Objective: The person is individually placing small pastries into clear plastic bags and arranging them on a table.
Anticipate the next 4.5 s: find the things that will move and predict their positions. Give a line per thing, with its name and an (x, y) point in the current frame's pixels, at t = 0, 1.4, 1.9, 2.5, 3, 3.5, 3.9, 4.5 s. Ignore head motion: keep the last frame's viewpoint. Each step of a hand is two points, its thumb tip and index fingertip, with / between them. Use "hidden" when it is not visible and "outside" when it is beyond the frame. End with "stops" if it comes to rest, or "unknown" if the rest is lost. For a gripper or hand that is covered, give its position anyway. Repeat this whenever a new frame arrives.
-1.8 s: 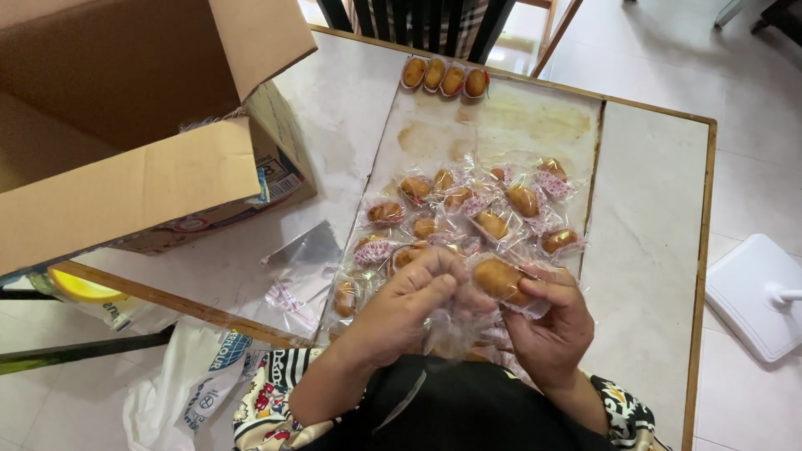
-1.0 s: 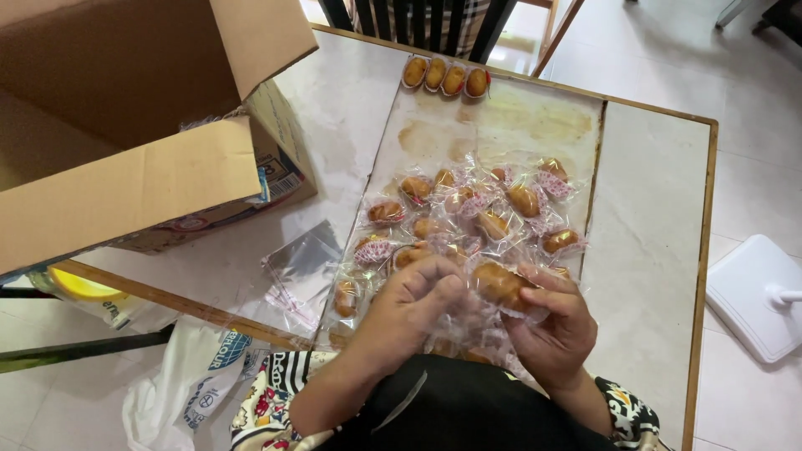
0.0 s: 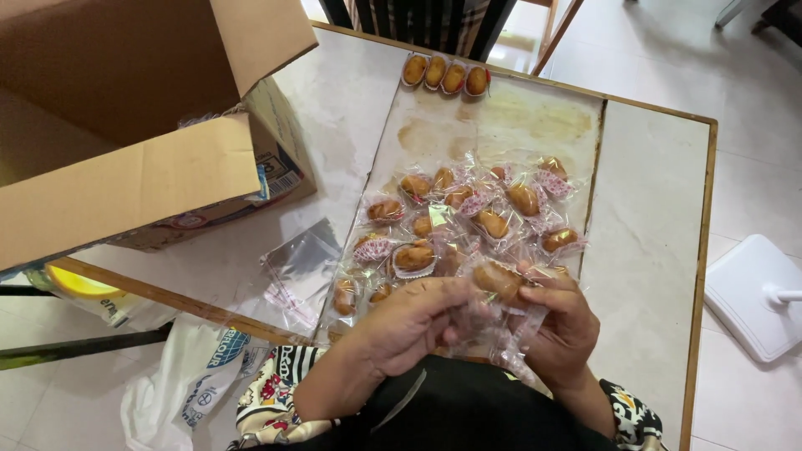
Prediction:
oval pastry in paper cup: (499, 282) (498, 290) (503, 289) (489, 282) (469, 271) (468, 286) (477, 279) (467, 302)
clear plastic bag: (491, 316) (478, 257) (482, 258) (469, 246) (472, 263) (470, 281) (480, 278) (471, 292)
left hand: (473, 291)/(479, 304) (454, 269)/(445, 284) (463, 264)/(465, 267) (463, 292)/(470, 234) (481, 301)/(479, 271) (480, 318)/(489, 283) (456, 291)/(458, 260) (439, 268)/(448, 283)
right hand: (495, 317)/(527, 293) (501, 311)/(529, 294) (505, 317)/(536, 296) (498, 296)/(524, 284) (503, 286)/(533, 271) (507, 295)/(499, 285) (520, 264)/(511, 269) (515, 275)/(504, 283)

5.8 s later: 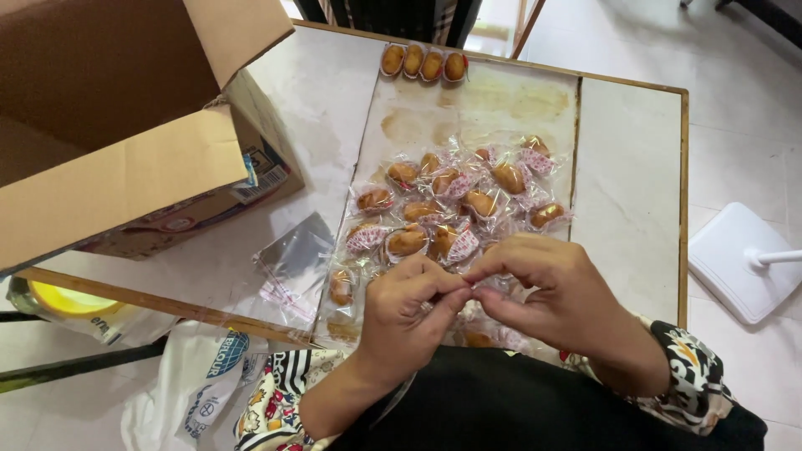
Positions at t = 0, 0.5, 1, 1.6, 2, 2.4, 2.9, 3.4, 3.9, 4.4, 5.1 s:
oval pastry in paper cup: hidden (463, 344) (484, 368) (481, 308) (495, 319) (473, 299) (461, 263) (501, 245) (467, 190) stops
clear plastic bag: (476, 304) (468, 336) (485, 357) (491, 300) (491, 305) (475, 290) (458, 259) (501, 260) (471, 193) stops
clear plastic bag: hidden hidden hidden hidden hidden hidden hidden (299, 267) (304, 260) (307, 250) (352, 186)
left hand: (470, 289)/(471, 285) (461, 315)/(463, 306) (484, 335)/(481, 331) (453, 306)/(453, 302) (486, 352)/(456, 237) (447, 269)/(473, 254) (440, 262)/(440, 242) (437, 296)/(471, 274) (302, 256)/(285, 237) (294, 234)/(295, 243) (339, 201)/(323, 178)
right hand: (472, 292)/(467, 279) (542, 274)/(536, 282) (496, 323)/(494, 323) (538, 337)/(507, 235) (516, 276)/(487, 271) (524, 293)/(496, 299) (524, 262)/(494, 267) (502, 244)/(498, 240) (485, 157)/(490, 159) (456, 88)/(474, 68) (463, 88)/(465, 66)

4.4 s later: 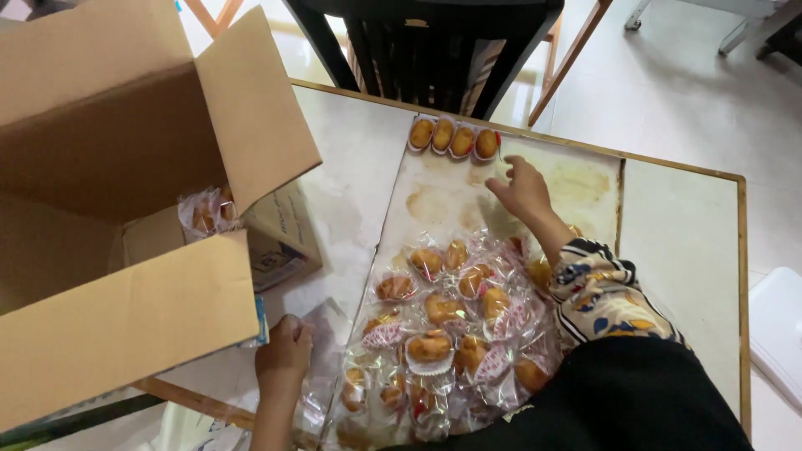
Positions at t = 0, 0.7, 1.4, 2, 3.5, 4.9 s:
oval pastry with red spot in paper cup: (486, 144) (493, 160) (494, 369) (509, 382) (485, 365) (502, 383)
clear plastic bag: (318, 351) (371, 312) (422, 355) (454, 399) (503, 421) (497, 428)
left hand: (306, 327)/(306, 334) (356, 324)/(340, 285) (459, 346)/(429, 334) (494, 388)/(462, 351) (468, 373)/(479, 364) (493, 384)/(506, 376)
right hand: (487, 180)/(507, 158) (493, 175)/(496, 151) (491, 395)/(504, 331) (503, 409)/(513, 354) (610, 440)/(655, 439) (516, 417)/(534, 409)

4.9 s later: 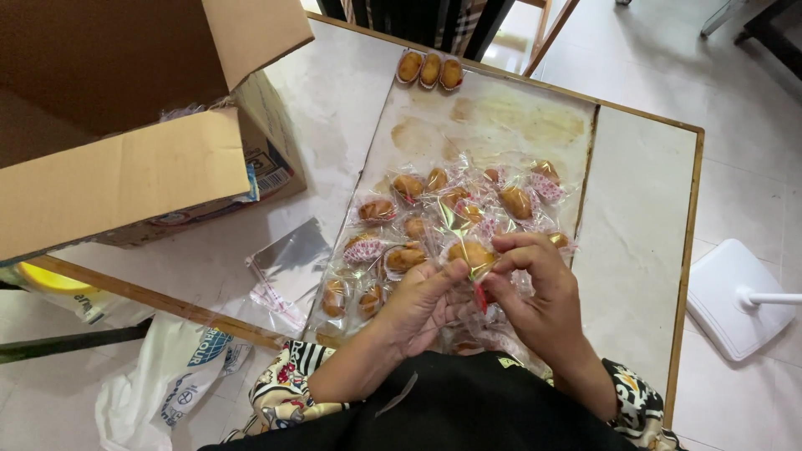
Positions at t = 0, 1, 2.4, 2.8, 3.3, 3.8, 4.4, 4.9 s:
oval pastry with red spot in paper cup: (471, 261) (467, 266) (469, 279) (462, 285) (473, 272) (464, 273) (466, 281) (456, 286)
clear plastic bag: (464, 257) (463, 258) (468, 278) (464, 286) (476, 272) (469, 267) (468, 272) (460, 279)
left hand: (463, 262)/(475, 262) (456, 251)/(476, 260) (451, 259)/(468, 276) (457, 254)/(483, 286) (433, 285)/(453, 243) (441, 261)/(456, 245) (452, 268)/(465, 244) (427, 263)/(436, 243)
right hand: (481, 277)/(497, 270) (482, 290)/(482, 274) (493, 297)/(490, 294) (481, 296)/(479, 290) (506, 256)/(501, 260) (518, 267)/(552, 252) (486, 268)/(484, 261) (512, 291)/(531, 272)

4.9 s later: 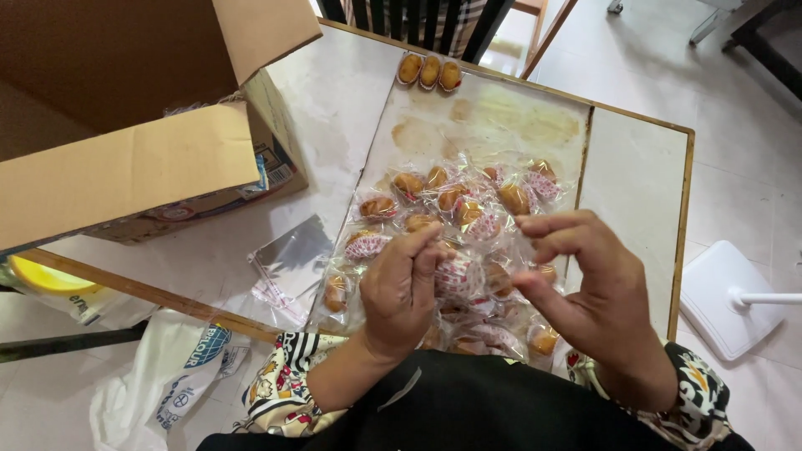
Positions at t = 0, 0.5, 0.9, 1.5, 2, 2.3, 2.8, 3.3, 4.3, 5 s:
oval pastry with red spot in paper cup: (457, 272) (462, 286) (465, 298) (469, 301) (472, 303) (468, 297) (460, 287) (462, 287) (451, 277) (465, 281)
clear plastic bag: (461, 266) (466, 275) (473, 289) (472, 295) (476, 295) (480, 301) (467, 283) (464, 281) (457, 270) (467, 269)
left hand: (429, 250)/(438, 231) (463, 272)/(462, 278) (455, 276)/(464, 270) (465, 285)/(471, 270) (467, 286)/(478, 271) (474, 296)/(480, 284) (417, 272)/(423, 269) (387, 250)/(404, 253) (438, 247)/(465, 212) (424, 229)/(446, 187)
right hand: (512, 275)/(530, 257) (469, 262)/(464, 260) (551, 228)/(551, 234) (476, 262)/(485, 276) (488, 290)/(484, 277) (496, 281)/(491, 288) (777, 274)/(717, 231) (497, 267)/(480, 260) (489, 276)/(478, 258) (500, 264)/(499, 249)

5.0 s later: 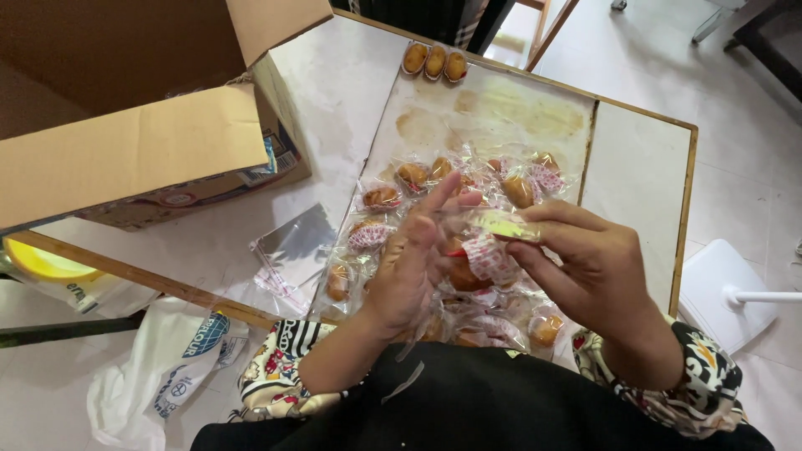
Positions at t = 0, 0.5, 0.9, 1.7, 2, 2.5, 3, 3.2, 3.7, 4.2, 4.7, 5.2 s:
oval pastry with red spot in paper cup: (474, 267) (484, 274) (488, 272) (495, 301) (489, 285) (481, 262) (558, 193) (520, 188) (513, 187) hidden hidden hidden
clear plastic bag: (477, 253) (490, 263) (499, 261) (511, 283) (508, 272) (498, 258) (573, 186) (519, 177) (510, 176) hidden hidden hidden
clear plastic bag: hidden hidden hidden hidden hidden (303, 242) (303, 242) (308, 242) (306, 234) (305, 227) (308, 194) (359, 177)
left hand: (435, 213)/(456, 173) (477, 241)/(494, 228) (473, 246)/(501, 208) (474, 258)/(504, 247) (444, 237)/(459, 253) (484, 284)/(482, 266) (325, 243)/(318, 233) (308, 249)/(283, 223) (297, 234)/(282, 221) (276, 214)/(279, 220) (292, 211)/(287, 205) (353, 214)/(342, 195)
right hand: (510, 249)/(509, 234) (518, 254)/(551, 152) (536, 231)/(531, 227) (546, 248)/(542, 236) (563, 262)/(570, 282) (536, 273)/(510, 268) (564, 196)/(570, 192) (523, 184)/(530, 183) (510, 112)/(515, 118) (467, 70)/(470, 64) (448, 74)/(472, 38) (453, 85)/(461, 83)

